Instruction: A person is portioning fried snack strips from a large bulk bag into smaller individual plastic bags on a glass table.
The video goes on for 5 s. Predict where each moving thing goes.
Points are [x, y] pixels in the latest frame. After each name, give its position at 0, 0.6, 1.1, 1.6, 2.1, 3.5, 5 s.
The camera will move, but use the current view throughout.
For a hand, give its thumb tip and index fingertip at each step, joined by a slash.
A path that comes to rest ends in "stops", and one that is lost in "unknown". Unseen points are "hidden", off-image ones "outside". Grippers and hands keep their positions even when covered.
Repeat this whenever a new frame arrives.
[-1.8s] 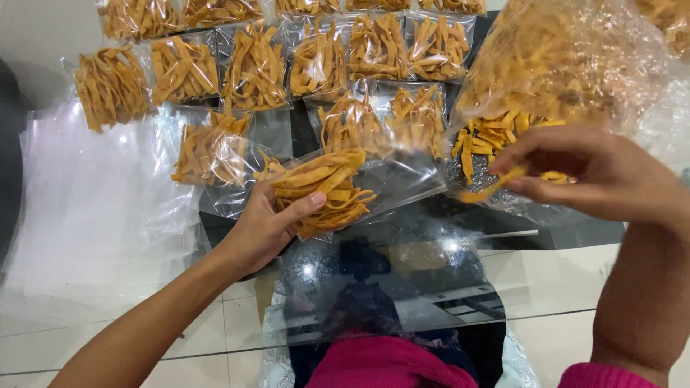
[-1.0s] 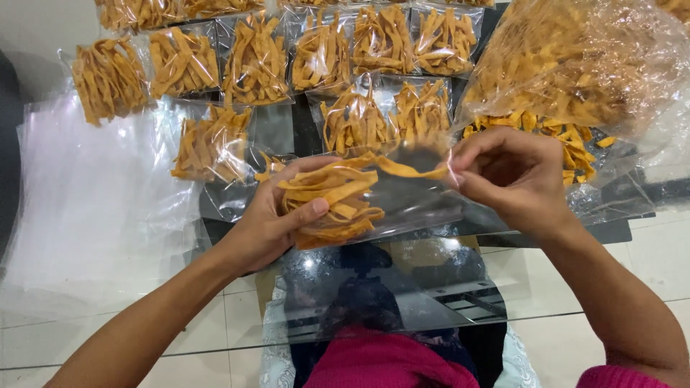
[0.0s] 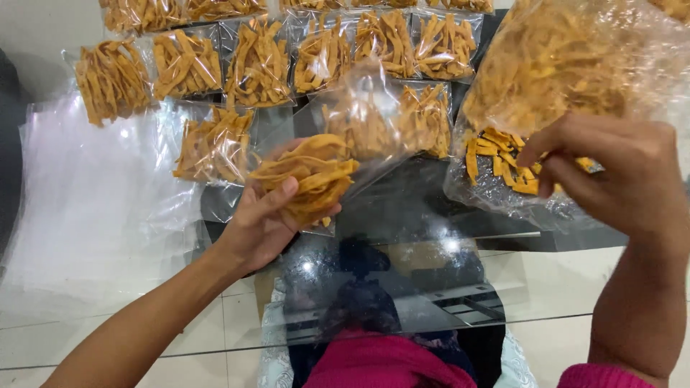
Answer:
small clear bag of snack strips: [307, 180] [319, 191] [322, 195] [325, 194] [325, 197] [333, 207] [316, 186]
left hand: [295, 187]/[304, 146] [313, 190]/[311, 145] [316, 192]/[316, 155] [317, 191]/[317, 154] [317, 193]/[317, 155] [331, 207]/[330, 167] [300, 178]/[302, 147]
right hand: [539, 148]/[521, 164] [549, 106]/[536, 88] [565, 116]/[560, 93] [591, 89]/[583, 128] [590, 121]/[590, 94] [414, 194]/[413, 180] [548, 119]/[543, 117]

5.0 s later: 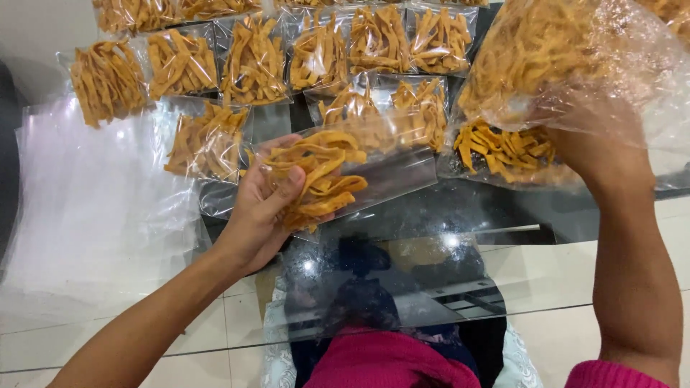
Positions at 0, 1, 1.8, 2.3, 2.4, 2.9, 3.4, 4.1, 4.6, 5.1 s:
small clear bag of snack strips: [315, 180] [332, 196] [335, 198] [344, 146] [334, 146] [305, 143] [287, 154] [307, 177] [310, 170] [300, 169]
left hand: [298, 173]/[300, 142] [321, 195]/[316, 150] [326, 197]/[326, 162] [306, 191]/[307, 133] [317, 185]/[306, 130] [316, 184]/[291, 127] [319, 185]/[288, 131] [310, 173]/[307, 136] [267, 147]/[274, 126] [270, 150]/[258, 116]
right hand: [545, 110]/[540, 108] [420, 188]/[424, 172] [423, 182]/[393, 172] [363, 56]/[359, 50] [336, 60]/[328, 37] [315, 170]/[295, 89] [314, 172]/[296, 93] [312, 147]/[304, 134] [323, 119]/[318, 112] [321, 137]/[306, 114]

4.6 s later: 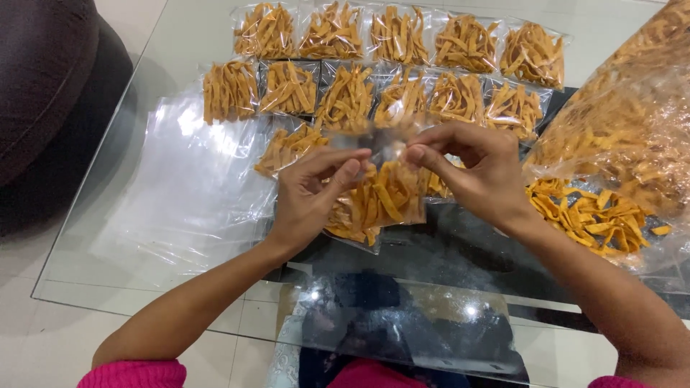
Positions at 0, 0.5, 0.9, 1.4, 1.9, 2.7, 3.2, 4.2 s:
small clear bag of snack strips: [386, 191] [376, 189] [391, 176] [388, 171] [379, 185] [282, 126] [281, 153] [355, 187]
small clear bag of snack strips: [351, 218] [351, 218] [351, 218] [351, 218] [351, 218] [351, 218] [346, 249] [446, 183]
left hand: [356, 164]/[366, 149] [357, 168]/[357, 139] [364, 176]/[358, 138] [357, 164]/[351, 134] [356, 165]/[352, 158] [267, 96]/[250, 77] [277, 124]/[265, 105] [354, 154]/[334, 134]
right hand: [408, 152]/[405, 146] [402, 166]/[396, 145] [409, 152]/[408, 139] [415, 151]/[419, 132] [396, 189]/[392, 133] [386, 187]/[381, 148] [346, 269]/[340, 225] [439, 153]/[454, 118]

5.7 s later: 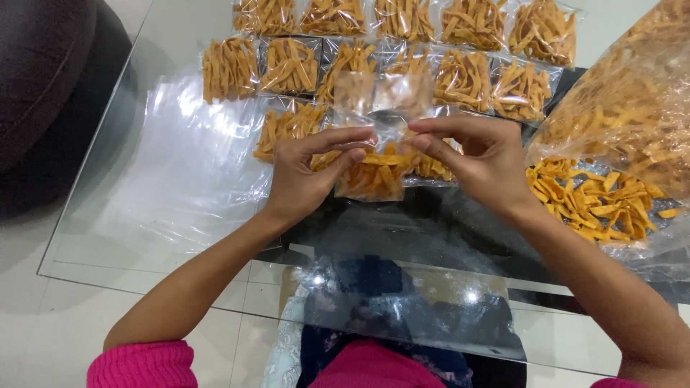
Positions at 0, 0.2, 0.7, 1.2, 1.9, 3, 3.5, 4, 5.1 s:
small clear bag of snack strips: [373, 170] [373, 166] [375, 167] [375, 150] [382, 185] [377, 212] [392, 221] stops
empty clear plastic bag: hidden hidden hidden hidden hidden [217, 166] [214, 159] [325, 132] [399, 182]
left hand: [363, 151]/[369, 124] [361, 149]/[363, 121] [360, 143]/[354, 142] [357, 151]/[342, 118] [387, 190]/[374, 142] [226, 120]/[192, 105] [225, 118]/[204, 100] [342, 126]/[345, 131] [419, 217]/[424, 216]
right hand: [407, 142]/[407, 122] [410, 140]/[409, 125] [407, 158]/[411, 117] [389, 181]/[423, 81] [391, 196]/[394, 107] [370, 249]/[346, 203] [453, 254]/[437, 219] [463, 231]/[457, 217] [455, 219]/[460, 216]

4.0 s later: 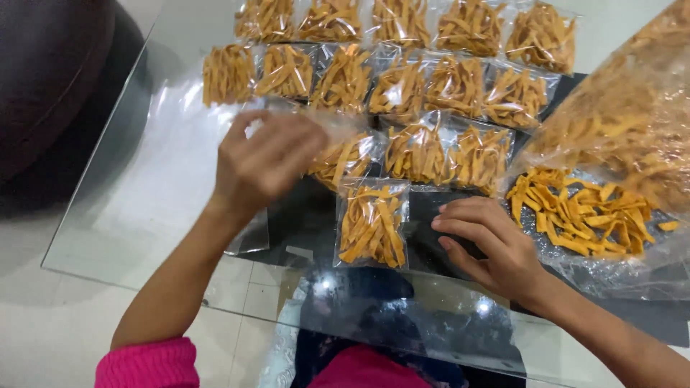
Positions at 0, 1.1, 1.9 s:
empty clear plastic bag: [302, 140] [376, 191] [378, 192]
left hand: [321, 135]/[323, 139] [388, 226]/[396, 225] [392, 231]/[388, 219]
right hand: [440, 241]/[434, 227] [432, 229]/[435, 226] [429, 228]/[431, 223]

